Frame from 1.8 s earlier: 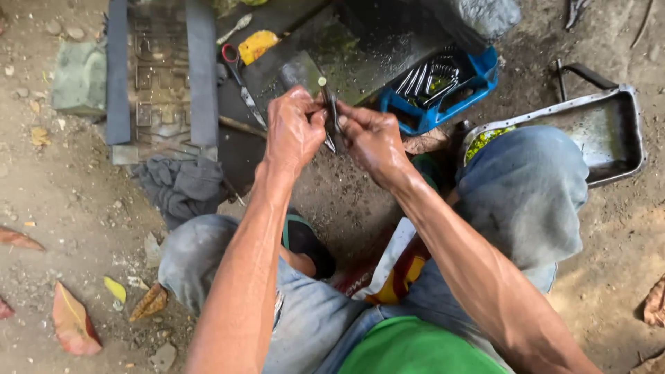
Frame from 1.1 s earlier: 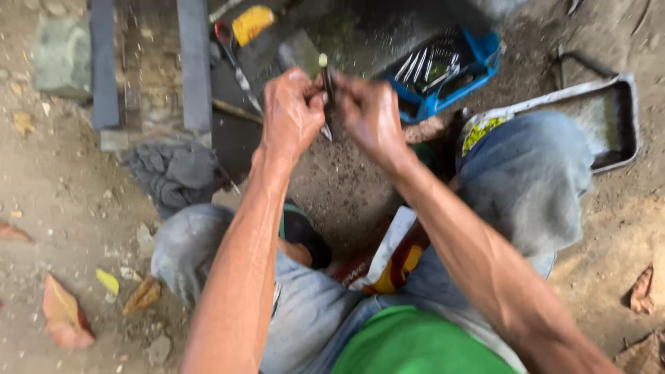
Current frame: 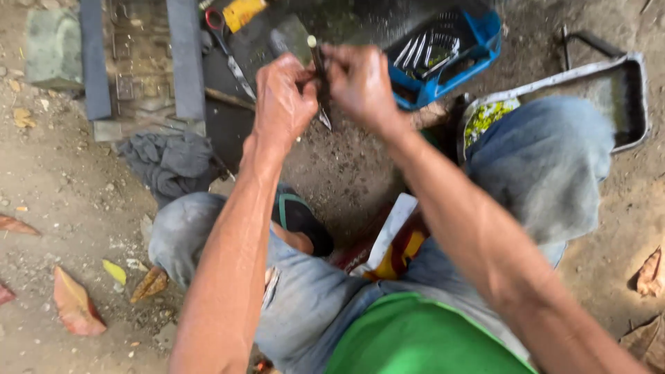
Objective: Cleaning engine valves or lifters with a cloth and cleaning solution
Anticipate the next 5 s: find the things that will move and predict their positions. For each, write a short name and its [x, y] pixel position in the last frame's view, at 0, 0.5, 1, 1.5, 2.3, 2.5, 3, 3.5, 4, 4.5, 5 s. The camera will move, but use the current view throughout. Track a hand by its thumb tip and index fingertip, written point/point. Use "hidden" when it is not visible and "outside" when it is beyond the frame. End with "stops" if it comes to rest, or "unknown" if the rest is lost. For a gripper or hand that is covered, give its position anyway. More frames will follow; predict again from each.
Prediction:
metal engine valve: [317, 61] [313, 57] [311, 62] [316, 55] [316, 60] [310, 61] [303, 60] [310, 65] [317, 56] [325, 53] [323, 55]
small folded dark gray abrasive cloth: [323, 73] [353, 81] [321, 72] [323, 68] [323, 70] [321, 74] [320, 82] [319, 79] [324, 71] [327, 68] [324, 75]
right hand: [336, 66]/[325, 49] [367, 87]/[360, 74] [332, 85]/[324, 64] [334, 77]/[326, 60] [327, 71]/[318, 55] [328, 84]/[318, 65] [328, 86]/[319, 66] [330, 82]/[318, 67] [336, 69]/[323, 63] [338, 77]/[328, 57] [333, 86]/[324, 72]

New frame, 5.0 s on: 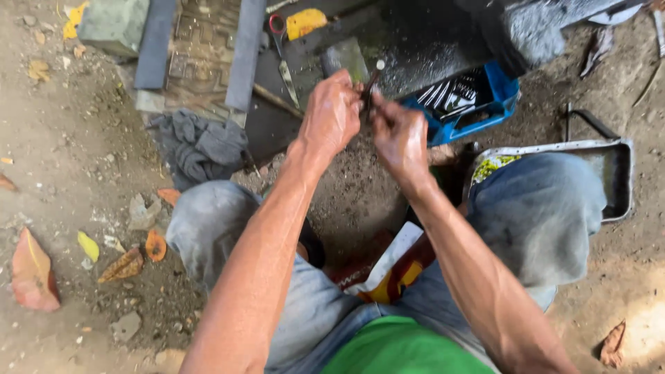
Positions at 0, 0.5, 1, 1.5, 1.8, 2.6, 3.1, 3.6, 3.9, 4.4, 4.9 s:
metal engine valve: [372, 81] [366, 87] [365, 82] [361, 87] [361, 85] [360, 87] [362, 84] [358, 84] [361, 91] [366, 79] [366, 84]
left hand: [357, 100]/[358, 100] [353, 105]/[358, 102] [351, 105]/[351, 111] [354, 105]/[360, 108] [356, 108]/[359, 111] [352, 109]/[355, 114] [353, 108]/[357, 113] [346, 105]/[353, 104] [347, 106]/[348, 105] [353, 104]/[360, 105] [352, 104]/[357, 110]

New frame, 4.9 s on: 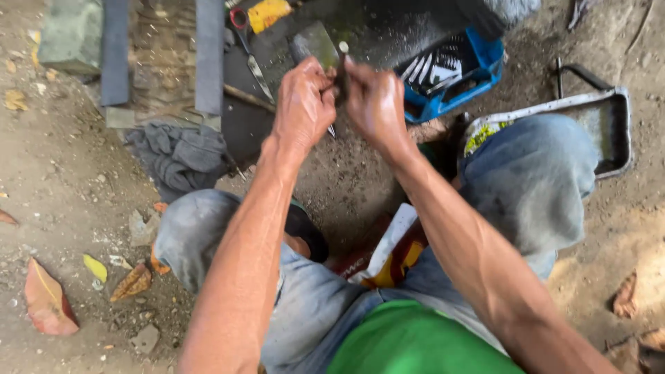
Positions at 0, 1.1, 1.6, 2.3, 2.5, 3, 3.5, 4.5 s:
metal engine valve: [341, 66] [330, 63] [328, 71] [327, 59] [330, 62] [335, 60] stops
small folded dark gray abrasive cloth: [343, 82] [356, 67] [368, 89] [354, 78] [343, 74] [341, 77] [345, 79] [339, 70]
left hand: [330, 89]/[335, 95] [322, 90]/[325, 84] [337, 84]/[337, 75] [331, 79]/[332, 63] [329, 86]/[329, 70] [328, 81]/[331, 86] [329, 80]/[336, 82] [327, 79]/[329, 82]
right hand: [360, 91]/[348, 72] [367, 75]/[360, 53] [382, 96]/[377, 81] [364, 85]/[362, 65] [353, 85]/[348, 63] [350, 82]/[338, 65] [352, 80]/[343, 70] [352, 76]/[341, 67]

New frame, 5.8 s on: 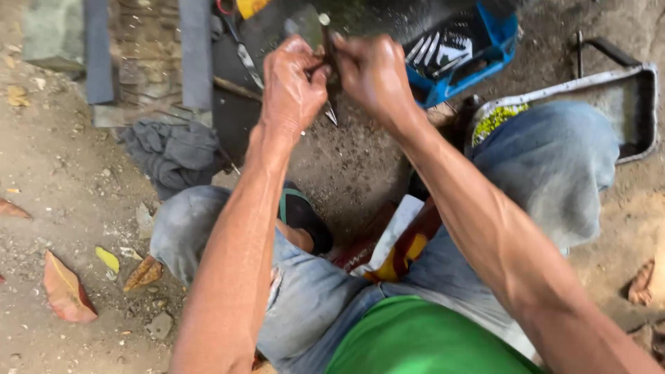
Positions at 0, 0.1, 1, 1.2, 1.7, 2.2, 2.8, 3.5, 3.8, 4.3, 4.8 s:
small folded dark gray abrasive cloth: [334, 58] [336, 70] [352, 61] [345, 61] [344, 75] [344, 73] [345, 76] [340, 65] [338, 67] [342, 74] [377, 74]
left hand: [327, 67]/[329, 73] [325, 70]/[331, 72] [324, 75]/[327, 58] [330, 75]/[328, 59] [327, 76]/[331, 77] [325, 75]/[330, 80] [325, 75]/[333, 80] [323, 75]/[325, 84] [322, 74]/[331, 78] [332, 74]/[337, 76] [341, 62]/[337, 55]
right hand: [352, 61]/[338, 59] [348, 61]/[337, 54] [362, 73]/[359, 45] [355, 73]/[349, 49] [354, 80]/[340, 57] [357, 78]/[340, 59] [354, 77]/[342, 57] [355, 68]/[344, 45] [353, 62]/[344, 52] [353, 78]/[341, 74] [386, 81]/[380, 59]

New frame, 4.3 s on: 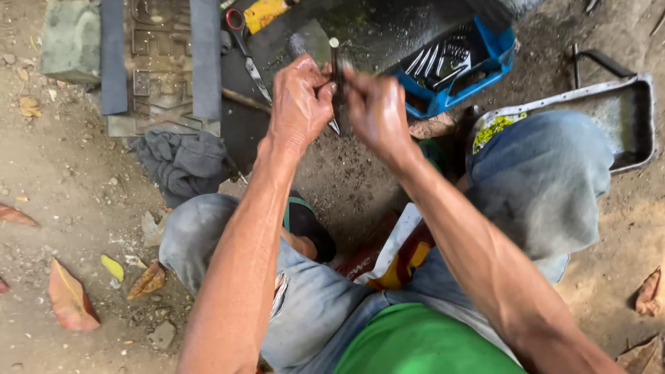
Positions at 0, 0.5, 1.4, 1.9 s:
small folded dark gray abrasive cloth: [342, 83] [376, 84] [340, 82] [338, 78]
left hand: [333, 84]/[338, 86] [342, 72]/[337, 66] [327, 83]/[329, 83] [325, 85]/[329, 74]
right hand: [353, 87]/[341, 84] [384, 90]/[379, 69] [351, 87]/[337, 63] [353, 83]/[337, 68]

